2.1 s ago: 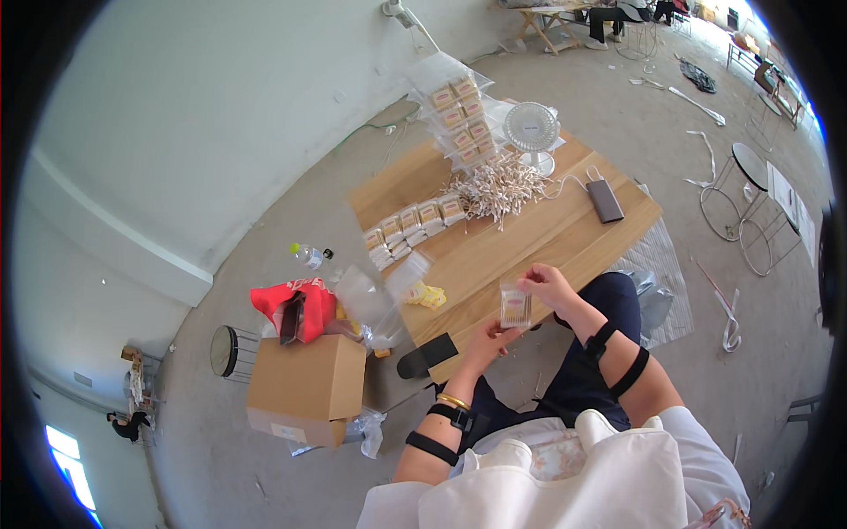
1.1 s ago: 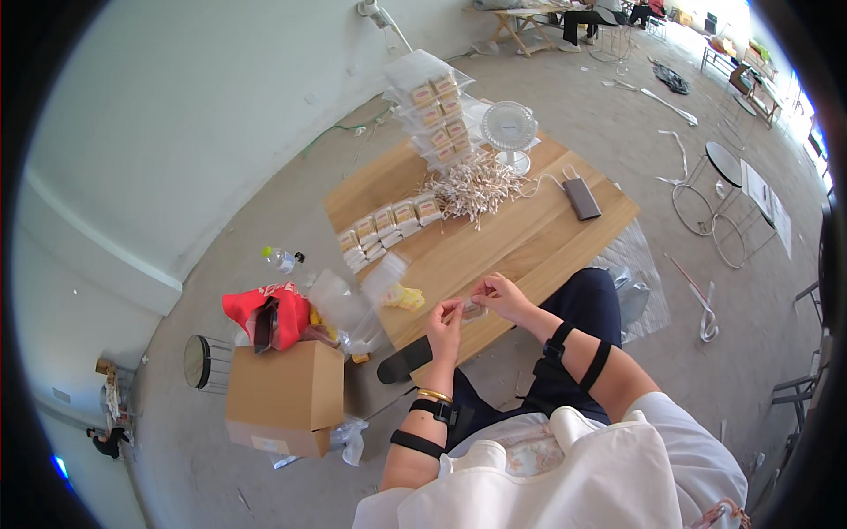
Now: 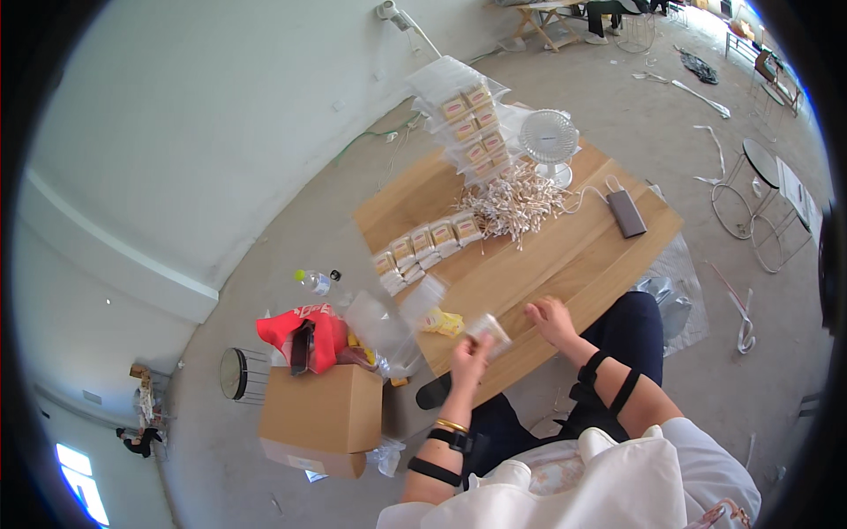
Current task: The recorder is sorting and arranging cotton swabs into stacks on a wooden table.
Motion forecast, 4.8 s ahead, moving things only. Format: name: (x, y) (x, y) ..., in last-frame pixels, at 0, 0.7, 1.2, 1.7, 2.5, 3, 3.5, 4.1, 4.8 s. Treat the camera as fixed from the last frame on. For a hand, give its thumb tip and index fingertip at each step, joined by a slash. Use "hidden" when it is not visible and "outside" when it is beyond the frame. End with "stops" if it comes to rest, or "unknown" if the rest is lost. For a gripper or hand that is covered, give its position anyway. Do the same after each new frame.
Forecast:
small labeled packet of cotton swabs: (488, 335) (374, 269) (370, 268) (375, 261) stops
small empty clear plastic bag: hidden hidden hidden hidden (430, 312) (502, 330) (515, 370) (529, 351) (570, 358)
left hand: (483, 334)/(481, 341) (370, 275)/(359, 277) (366, 276)/(359, 272) (433, 313)/(419, 303) (439, 316)/(434, 317) (496, 360)/(492, 349) (527, 373)/(516, 371) (523, 372)/(508, 363) (578, 371)/(573, 337)
right hand: (524, 313)/(529, 312) (532, 323)/(531, 299) (531, 323)/(529, 299) (529, 322)/(528, 299) (497, 309)/(497, 312) (512, 339)/(510, 347) (521, 384)/(529, 373) (538, 365)/(548, 358) (576, 358)/(587, 353)

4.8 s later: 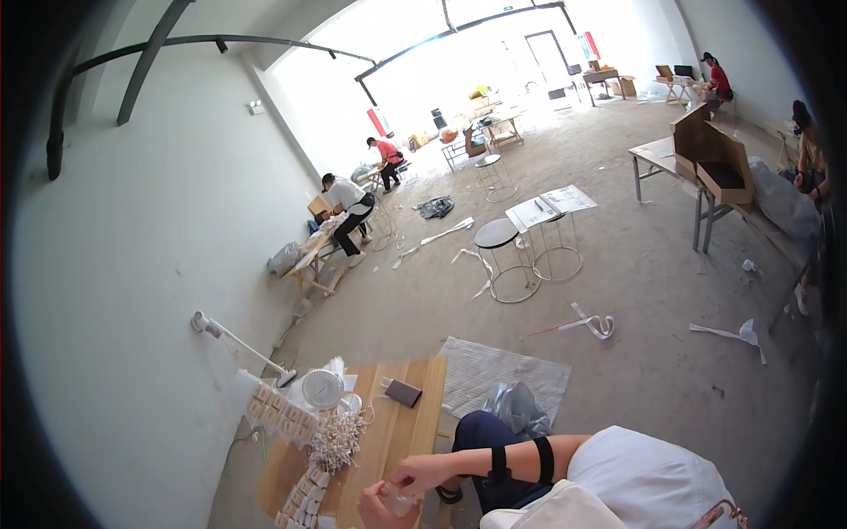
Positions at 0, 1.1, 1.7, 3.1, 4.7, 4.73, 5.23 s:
small empty clear plastic bag: (397, 497) (403, 498) outside outside hidden hidden hidden
left hand: (415, 500)/(382, 486) (426, 497)/(399, 486) outside outside outside outside outside
right hand: (400, 495)/(411, 487) (399, 495)/(408, 494) (410, 487)/(411, 486) (420, 515)/(422, 515) (375, 522)/(368, 524) outside outside

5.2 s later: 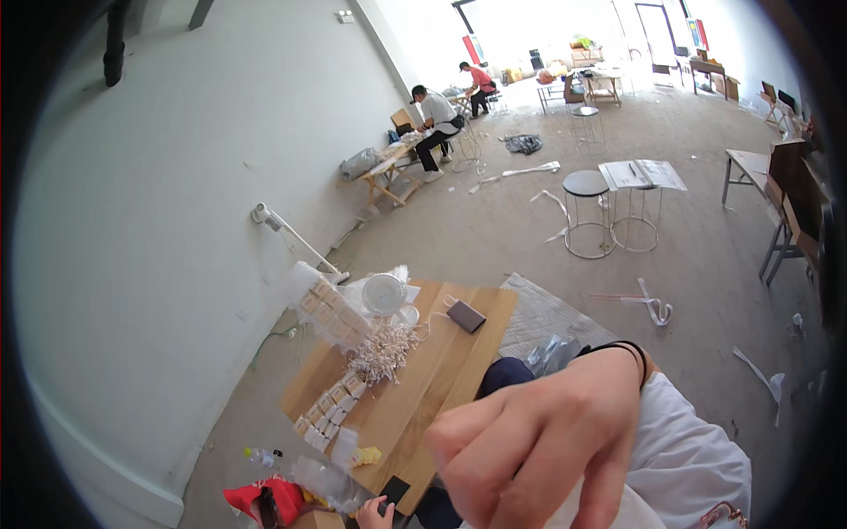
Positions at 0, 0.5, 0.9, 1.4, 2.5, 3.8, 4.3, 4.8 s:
small bunch of cotton swabs: hidden hidden hidden hidden (393, 348) (407, 392) (413, 390) (419, 402)
left hand: (390, 504)/(383, 497) (399, 505)/(391, 499) (402, 501)/(395, 495) (415, 472)/(409, 464) (431, 445)/(411, 432) (430, 446)/(409, 433) (430, 443)/(411, 432) (430, 442)/(402, 431)
right hand: outside (580, 523)/(578, 502) outside (469, 360)/(435, 373) (389, 363)/(386, 346) (410, 422)/(414, 383) (428, 402)/(424, 383) (435, 412)/(431, 400)

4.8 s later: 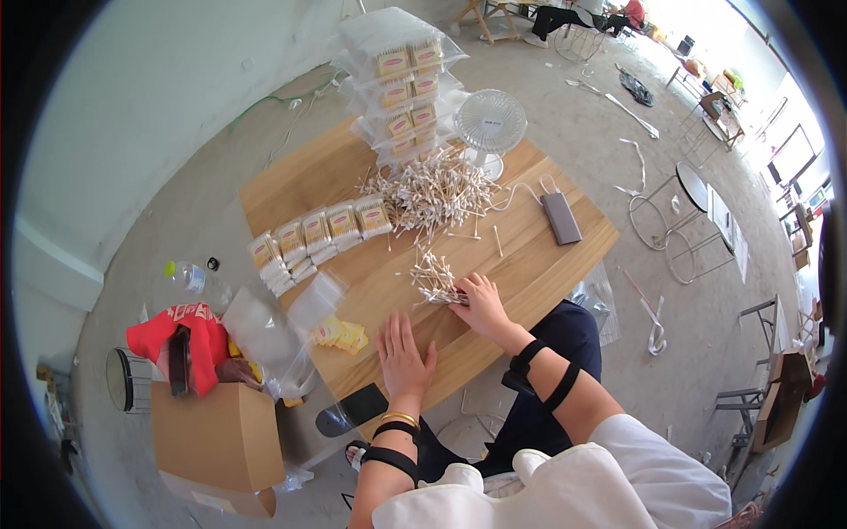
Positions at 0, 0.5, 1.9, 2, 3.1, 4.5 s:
small bunch of cotton swabs: (438, 280) (423, 311) (438, 322) (439, 323) (424, 322) (422, 324)
left hand: (430, 344)/(403, 313) (430, 346)/(407, 315) (429, 345)/(402, 312) (429, 344)/(401, 312) (398, 338)/(396, 320) (403, 309)/(409, 296)
right hand: (451, 305)/(455, 286) (437, 326)/(438, 307) (452, 336)/(449, 289) (452, 343)/(449, 289) (438, 334)/(433, 309) (437, 333)/(425, 318)

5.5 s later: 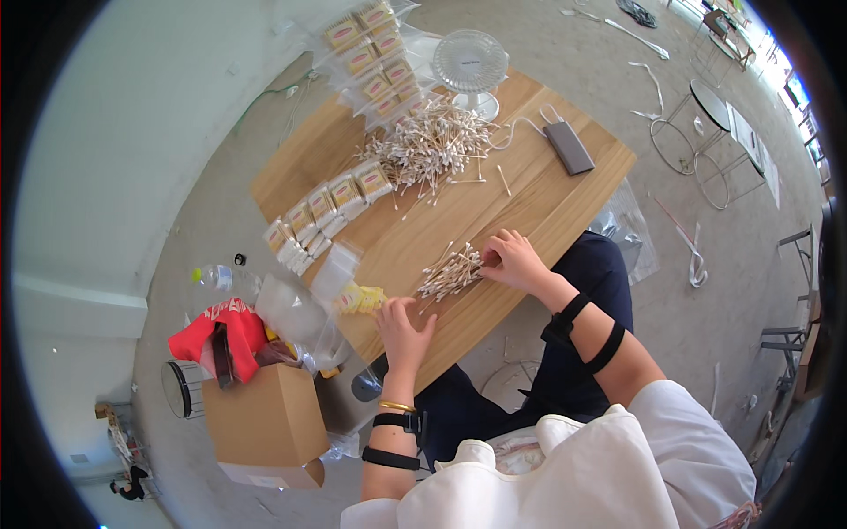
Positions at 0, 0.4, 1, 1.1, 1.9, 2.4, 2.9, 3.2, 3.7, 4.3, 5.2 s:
small bunch of cotton swabs: (451, 272) (453, 271) (449, 271) (449, 273) (464, 270) (469, 264) (461, 272) (450, 269) (456, 265) (450, 271) (447, 272)
left hand: (433, 316)/(412, 295) (424, 313)/(419, 312) (413, 275)/(412, 272) (419, 258)/(419, 253) (472, 292)/(443, 249) (461, 281)/(450, 248) (460, 292)/(434, 257) (460, 290)/(419, 253) (464, 286)/(431, 244) (466, 281)/(427, 245) (463, 285)/(424, 249)
right hand: (483, 266)/(486, 256) (478, 257)/(479, 254) (463, 250)/(459, 245) (455, 255)/(452, 250) (473, 253)/(459, 247) (487, 253)/(480, 247) (479, 235)/(475, 230) (468, 250)/(458, 244) (477, 262)/(475, 258) (459, 258)/(457, 254) (468, 240)/(459, 233)

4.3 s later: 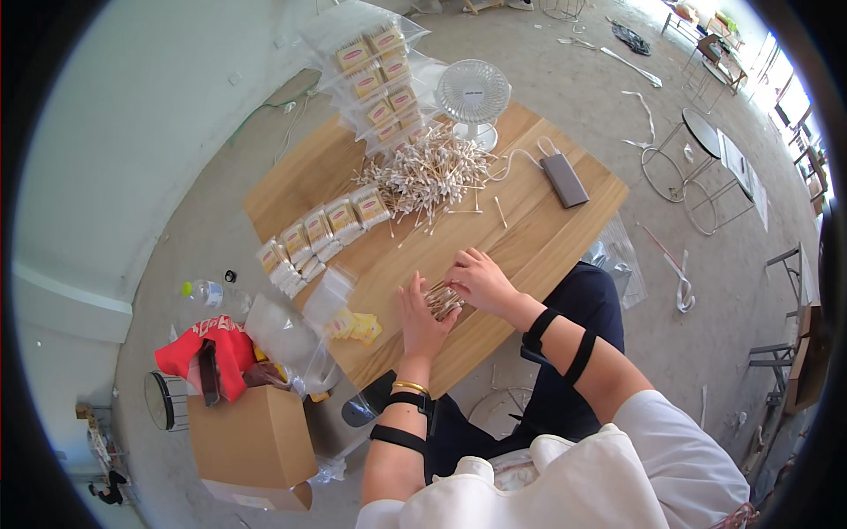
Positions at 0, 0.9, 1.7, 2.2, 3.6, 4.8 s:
small bunch of cotton swabs: (442, 300) (439, 302) (435, 299) (432, 279) (426, 297) (414, 298)
left hand: (458, 311)/(420, 273) (455, 314)/(417, 278) (451, 312)/(415, 281) (454, 288)/(403, 258) (451, 328)/(409, 300) (441, 326)/(411, 299)
right hand: (452, 288)/(450, 283) (461, 270)/(453, 263) (438, 288)/(428, 276) (474, 268)/(470, 248) (464, 277)/(460, 254) (454, 280)/(450, 261)

